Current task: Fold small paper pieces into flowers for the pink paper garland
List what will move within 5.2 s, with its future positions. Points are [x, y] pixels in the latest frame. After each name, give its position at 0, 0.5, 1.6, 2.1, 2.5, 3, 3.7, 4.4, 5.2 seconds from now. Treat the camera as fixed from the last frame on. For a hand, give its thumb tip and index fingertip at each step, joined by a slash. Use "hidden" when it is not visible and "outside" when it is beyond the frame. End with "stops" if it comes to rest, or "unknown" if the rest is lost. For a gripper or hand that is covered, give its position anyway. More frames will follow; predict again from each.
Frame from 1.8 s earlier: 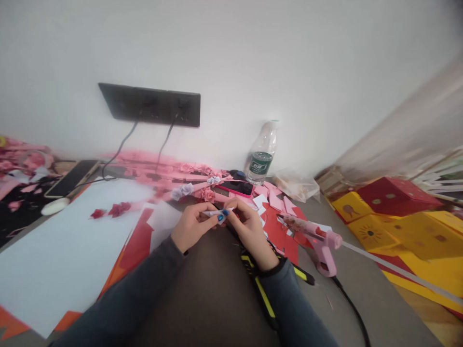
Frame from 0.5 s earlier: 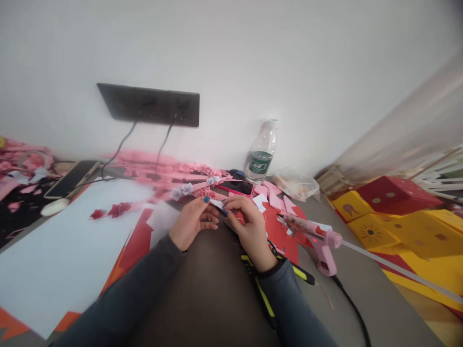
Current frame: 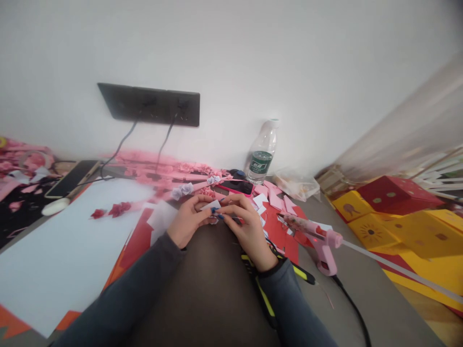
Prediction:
small white paper piece: [214, 207] [217, 210] [218, 218] [218, 219] [219, 219] [216, 215] [218, 216] [216, 212] [215, 218]
left hand: [218, 207]/[213, 201] [220, 210]/[218, 204] [222, 212]/[221, 211] [223, 213]/[221, 212] [221, 212]/[221, 212] [218, 207]/[217, 207] [221, 212]/[220, 208] [216, 203]/[215, 204] [218, 208]/[217, 211]
right hand: [222, 212]/[217, 214] [224, 211]/[224, 214] [225, 211]/[227, 214] [226, 212]/[228, 215] [226, 211]/[229, 215] [221, 209]/[222, 216] [222, 208]/[228, 219] [221, 211]/[224, 216] [220, 213]/[223, 221]

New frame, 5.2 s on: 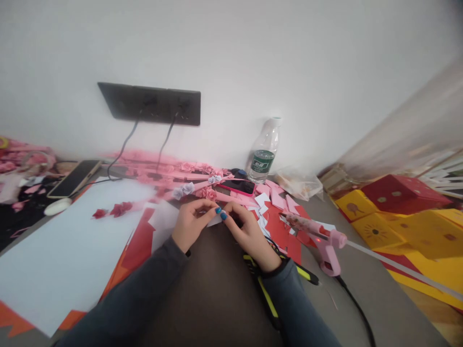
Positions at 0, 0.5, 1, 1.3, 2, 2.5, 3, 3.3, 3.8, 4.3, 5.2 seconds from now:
small white paper piece: [216, 218] [218, 219] [223, 214] [230, 214] [221, 214] [221, 215] [219, 216] [219, 216] [223, 217] stops
left hand: [219, 208]/[218, 210] [220, 209]/[220, 211] [220, 209]/[224, 210] [220, 219]/[229, 216] [219, 208]/[215, 208] [224, 212]/[218, 211] [219, 209]/[215, 210] [219, 208]/[214, 208] [223, 212]/[216, 209] [229, 216]/[226, 216] [230, 218]/[223, 224]
right hand: [221, 212]/[224, 221] [224, 213]/[231, 228] [228, 208]/[231, 221] [235, 206]/[236, 217] [225, 212]/[223, 219] [223, 210]/[224, 220] [223, 210]/[223, 219] [223, 211]/[223, 219] [226, 208]/[227, 213] stops

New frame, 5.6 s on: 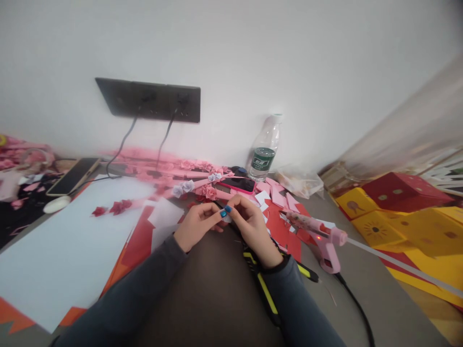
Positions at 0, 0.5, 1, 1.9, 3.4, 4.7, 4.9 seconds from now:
left hand: [230, 214]/[224, 221] [224, 205]/[221, 212] stops

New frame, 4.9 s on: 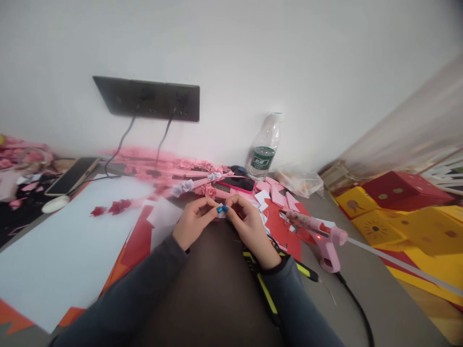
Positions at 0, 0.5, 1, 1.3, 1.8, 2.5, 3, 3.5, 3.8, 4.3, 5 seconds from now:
left hand: [223, 208]/[221, 211] [228, 213]/[224, 216] [230, 219]/[226, 213] [229, 220]/[224, 212] [228, 221]/[222, 211] [226, 220]/[214, 210] [228, 220]/[227, 202] [225, 210]/[219, 213] [224, 207]/[221, 210] [228, 213]/[227, 212] [221, 211]/[227, 209]

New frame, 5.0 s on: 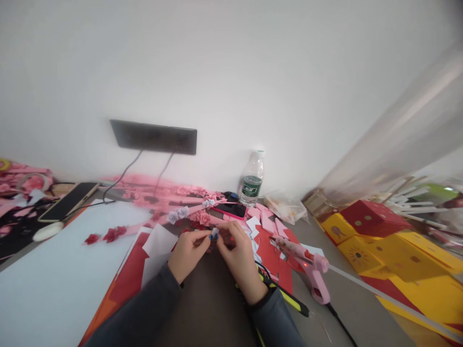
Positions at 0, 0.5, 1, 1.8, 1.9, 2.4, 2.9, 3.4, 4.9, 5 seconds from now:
left hand: [216, 238]/[221, 235] [216, 235]/[219, 229] [218, 240]/[217, 236] [217, 237]/[218, 236] [217, 236]/[218, 235] [220, 237]/[219, 234] [213, 229]/[212, 227] [215, 231]/[213, 231] [213, 230]/[215, 228] [211, 228]/[213, 227]
right hand: [221, 235]/[215, 229] [224, 234]/[219, 225] [218, 232]/[217, 233] [223, 235]/[219, 234] [223, 235]/[219, 233] [225, 233]/[218, 232] [221, 236]/[211, 230] [218, 232]/[217, 232] [216, 235]/[217, 243] [217, 234]/[219, 243]

